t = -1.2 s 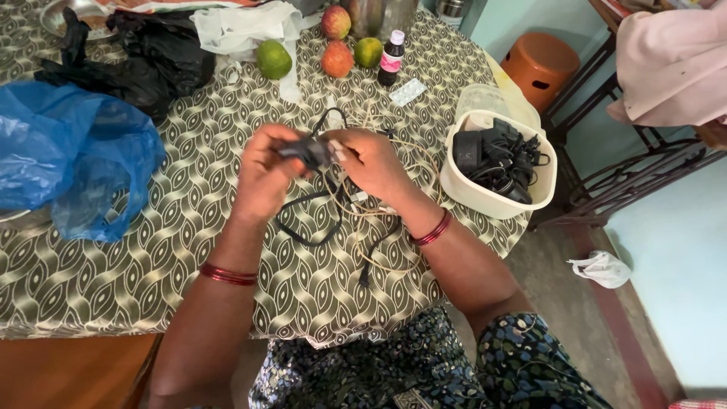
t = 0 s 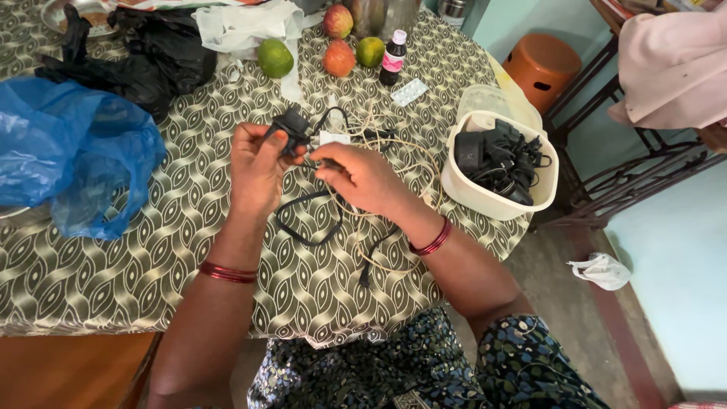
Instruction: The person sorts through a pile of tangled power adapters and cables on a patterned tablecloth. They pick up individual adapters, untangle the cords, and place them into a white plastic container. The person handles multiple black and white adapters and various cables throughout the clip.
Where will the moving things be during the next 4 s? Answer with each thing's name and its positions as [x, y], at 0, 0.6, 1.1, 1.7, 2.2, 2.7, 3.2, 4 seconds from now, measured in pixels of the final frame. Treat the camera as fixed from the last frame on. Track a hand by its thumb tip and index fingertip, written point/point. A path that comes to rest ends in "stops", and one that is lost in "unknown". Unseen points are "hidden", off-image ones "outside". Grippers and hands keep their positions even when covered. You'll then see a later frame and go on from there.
black power adapter with cord: [291, 128] [313, 143] [310, 146] [312, 144] [318, 147] [319, 149] [319, 146] [319, 142]
left hand: [278, 132]/[270, 129] [307, 147]/[294, 130] [308, 146]/[294, 135] [315, 152]/[308, 133] [309, 146]/[311, 139] [311, 149]/[311, 144] [317, 153]/[313, 142] [313, 148]/[301, 135]
right hand: [319, 173]/[314, 152] [334, 151]/[341, 128] [331, 159]/[328, 146] [327, 157]/[327, 142] [322, 164]/[323, 147] [327, 159]/[326, 134] [330, 158]/[329, 140] [333, 156]/[331, 142]

